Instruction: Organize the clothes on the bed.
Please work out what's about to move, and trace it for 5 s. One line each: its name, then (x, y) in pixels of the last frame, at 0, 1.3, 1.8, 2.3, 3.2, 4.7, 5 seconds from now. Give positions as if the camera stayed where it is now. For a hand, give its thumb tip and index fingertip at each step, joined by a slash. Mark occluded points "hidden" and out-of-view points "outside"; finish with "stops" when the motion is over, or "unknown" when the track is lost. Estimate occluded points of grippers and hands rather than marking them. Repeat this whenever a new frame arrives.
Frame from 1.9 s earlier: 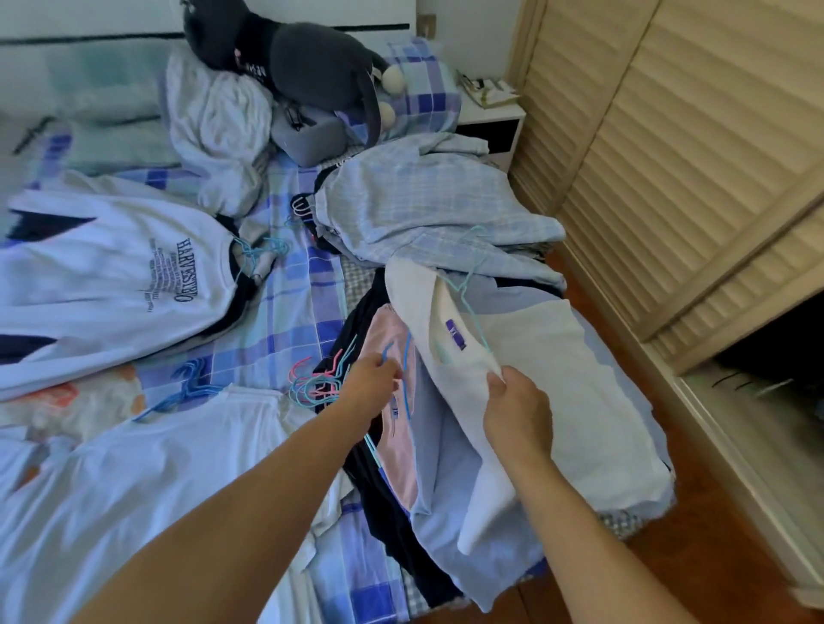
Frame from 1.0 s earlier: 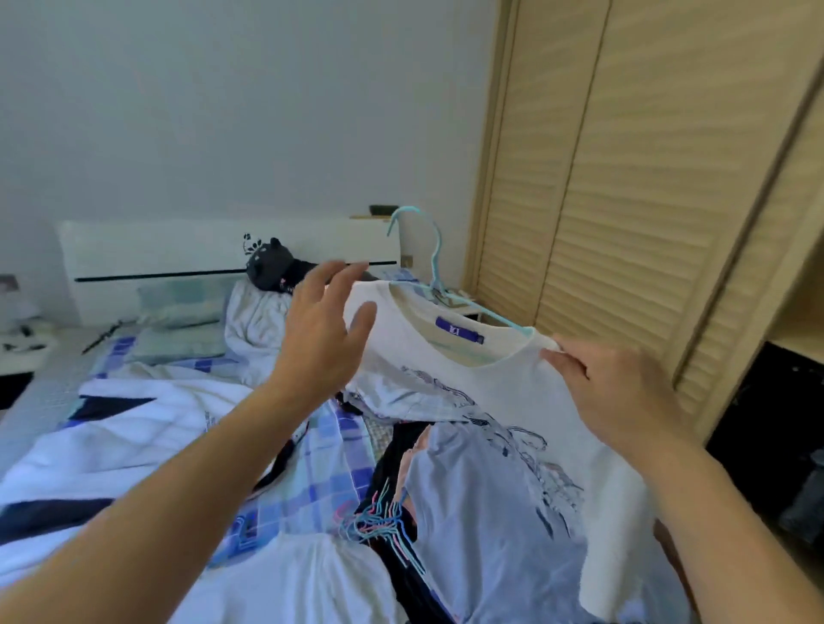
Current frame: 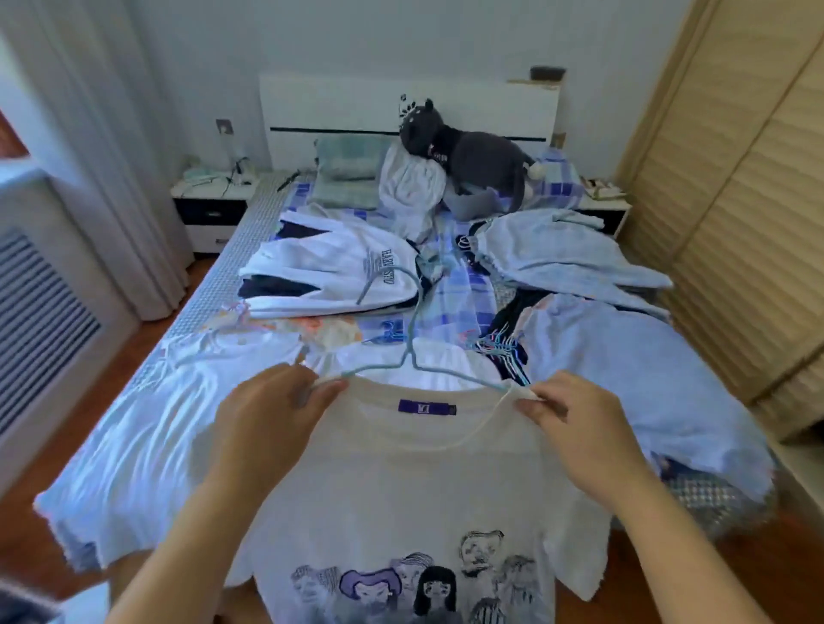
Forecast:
white T-shirt with cartoon people print: (412, 528) (400, 430) (489, 364) stops
light blue 'Different Than' T-shirt: (644, 380) (644, 380) (644, 380) (644, 380) (638, 314) (443, 571) (408, 576)
left hand: (340, 378)/(307, 408) (358, 340)/(361, 334) (399, 351)/(395, 337) (439, 425)/(431, 409) (459, 412)/(454, 408) (393, 366)/(367, 379) (351, 433)/(329, 456)
right hand: (520, 403)/(528, 415) (435, 343)/(433, 340) (435, 341)/(435, 331) (542, 383)/(542, 379) (651, 329)/(650, 335) (563, 379)/(585, 406) (508, 422)/(519, 435)

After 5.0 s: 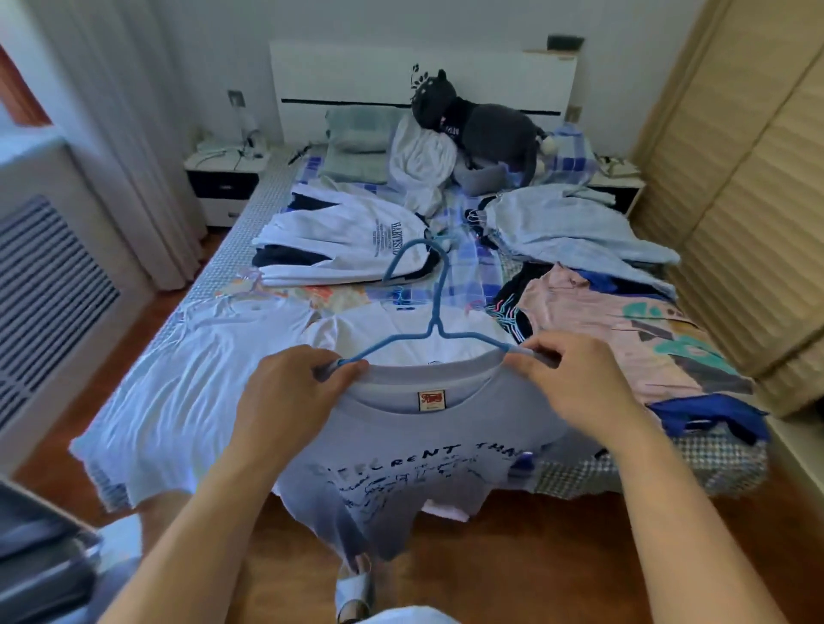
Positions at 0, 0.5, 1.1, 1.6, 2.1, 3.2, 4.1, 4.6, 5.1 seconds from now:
light blue 'Different Than' T-shirt: (412, 463) (393, 357) (396, 387) (397, 385) (403, 377) stops
pink T-shirt: (624, 337) (624, 337) (624, 337) (624, 337) (624, 337) (618, 333) (575, 382) (458, 380) (413, 483)
left hand: (363, 357)/(343, 380) (349, 227)/(334, 247) (369, 300)/(369, 303) (369, 307)/(367, 302) (463, 365)/(459, 344) (489, 391)/(475, 365) (434, 306)/(449, 298) (402, 217)/(411, 205) (316, 386)/(318, 393)
right hand: (505, 352)/(515, 365) (449, 228)/(455, 237) (429, 299)/(428, 304) (425, 304)/(427, 303) (511, 376)/(509, 366) (610, 336)/(602, 348) (575, 307)/(602, 340) (637, 250)/(650, 294) (532, 410)/(526, 408)

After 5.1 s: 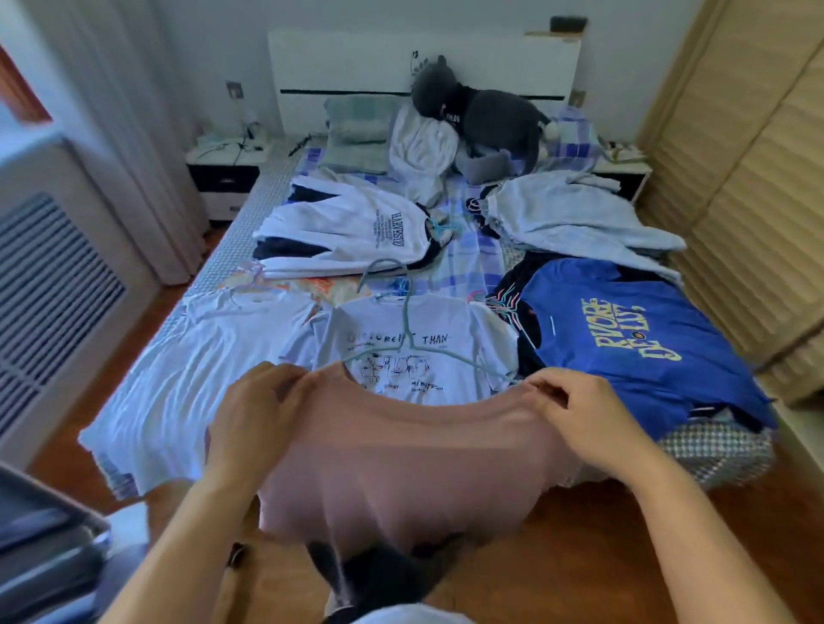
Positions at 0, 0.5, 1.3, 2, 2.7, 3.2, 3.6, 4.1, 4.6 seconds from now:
pink T-shirt: (406, 470) (396, 349) (403, 366) (388, 368) stops
royal blue Garfield T-shirt: (631, 335) (631, 335) (631, 335) (655, 364) (688, 307) (497, 297) (417, 278) (454, 305) (461, 342)
left hand: (308, 374)/(310, 381) (321, 268)/(320, 272) (366, 306)/(368, 302) (435, 376)/(436, 367) (476, 278)/(486, 274) (355, 106)/(347, 71) (260, 66)/(265, 53) (370, 66)/(375, 49) (402, 50)/(396, 69)
right hand: (524, 396)/(518, 394) (489, 271)/(485, 270) (443, 311)/(446, 306) (532, 352)/(535, 354) (630, 246)/(644, 260) (530, 78)/(539, 101) (488, 39)/(499, 69) (586, 38)/(593, 69) (619, 68)/(626, 113)

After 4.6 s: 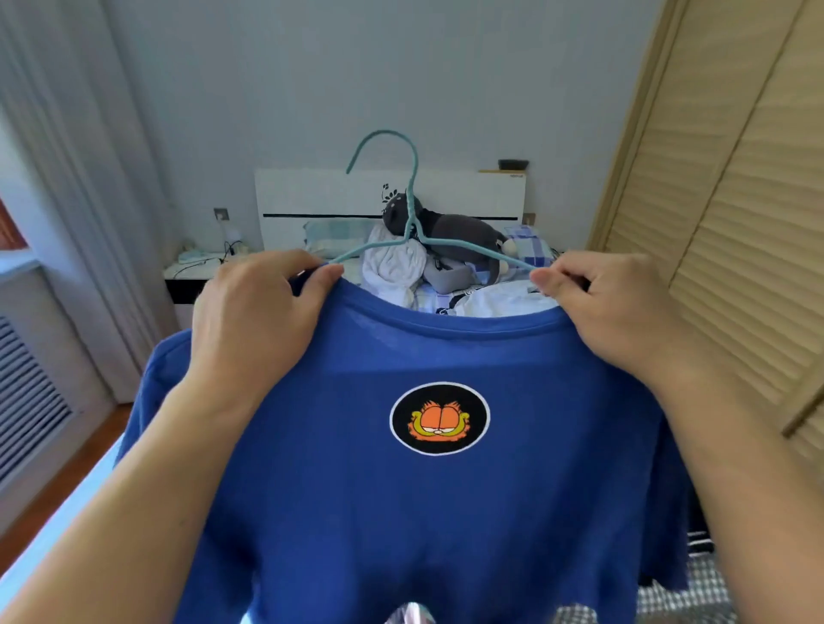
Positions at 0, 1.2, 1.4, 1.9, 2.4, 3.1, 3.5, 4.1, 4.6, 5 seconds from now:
light blue 'Different Than' T-shirt: (375, 419) (375, 419) (375, 419) (390, 407) (413, 389) (724, 319) (560, 561) (513, 419) stops
pink T-shirt: (355, 501) (355, 501) (355, 501) (282, 443) (391, 382) outside (531, 392) (625, 428) stops
royal blue Garfield T-shirt: (431, 476) (385, 540) (387, 561) (382, 561) (394, 545) (700, 501) (606, 533) (633, 513) stops
bunch of white tank tops on hangers: (221, 466) (221, 466) (221, 466) (221, 466) (221, 466) (221, 466) (221, 466) (221, 466) (221, 466) (189, 514)
left hand: (331, 258)/(329, 268) (334, 420)/(335, 418) (333, 433)/(332, 428) (324, 432)/(328, 421) (346, 391)/(332, 397) (634, 337)/(626, 349) (483, 413)/(477, 406) (333, 520)/(333, 519) (164, 498)/(150, 483) (163, 505)/(157, 487)
right hand: (535, 267)/(550, 298) (412, 415)/(409, 418) (411, 427)/(411, 420) (393, 421)/(395, 424) (448, 370)/(450, 383) (781, 288)/(767, 281) (603, 377)/(619, 361) (411, 441)/(411, 438) (257, 449)/(255, 452) (225, 420)/(240, 412)

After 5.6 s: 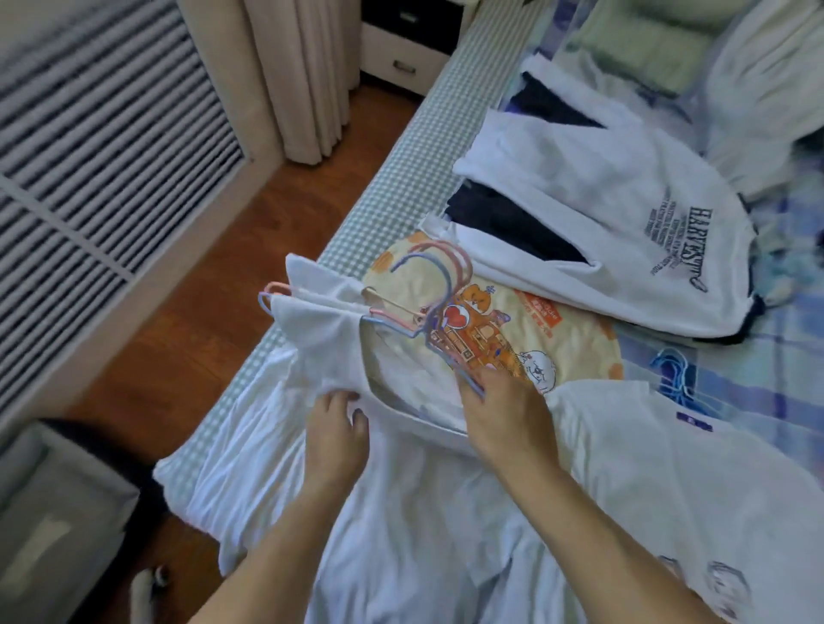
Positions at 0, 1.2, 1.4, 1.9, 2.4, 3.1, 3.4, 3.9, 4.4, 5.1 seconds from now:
white T-shirt with cartoon people print: (695, 515) (695, 515) (695, 515) (695, 515) (695, 515) outside outside hidden hidden (458, 307)
bunch of white tank tops on hangers: (373, 463) hidden hidden (722, 554) (646, 517) (669, 557) outside hidden hidden (436, 556)
bunch of white T-shirts on blue hangers: hidden hidden hidden hidden hidden (654, 433) outside hidden hidden (58, 321)

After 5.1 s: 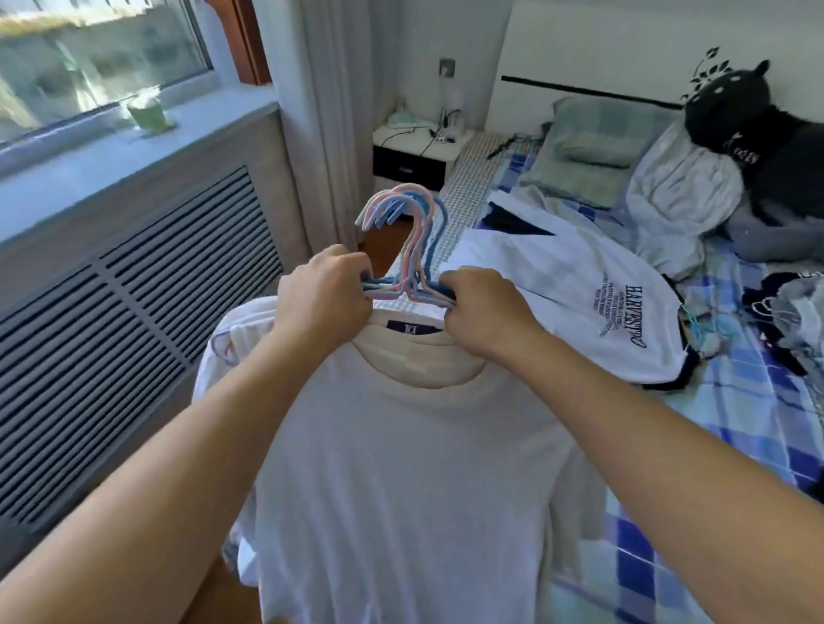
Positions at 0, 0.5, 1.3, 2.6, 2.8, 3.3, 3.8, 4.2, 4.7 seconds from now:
white T-shirt with cartoon people print: (412, 332) (502, 375) (502, 375) hidden hidden hidden hidden hidden hidden
bunch of white tank tops on hangers: (412, 482) (433, 460) stops
bunch of white T-shirts on blue hangers: (238, 341) (319, 379) hidden hidden hidden hidden hidden hidden hidden
left hand: (366, 287)/(367, 282) (402, 421)/(395, 396) (610, 559)/(613, 535) outside outside outside unknown
right hand: (454, 304)/(454, 308) (442, 366)/(451, 344) outside/(686, 596) outside outside outside unknown

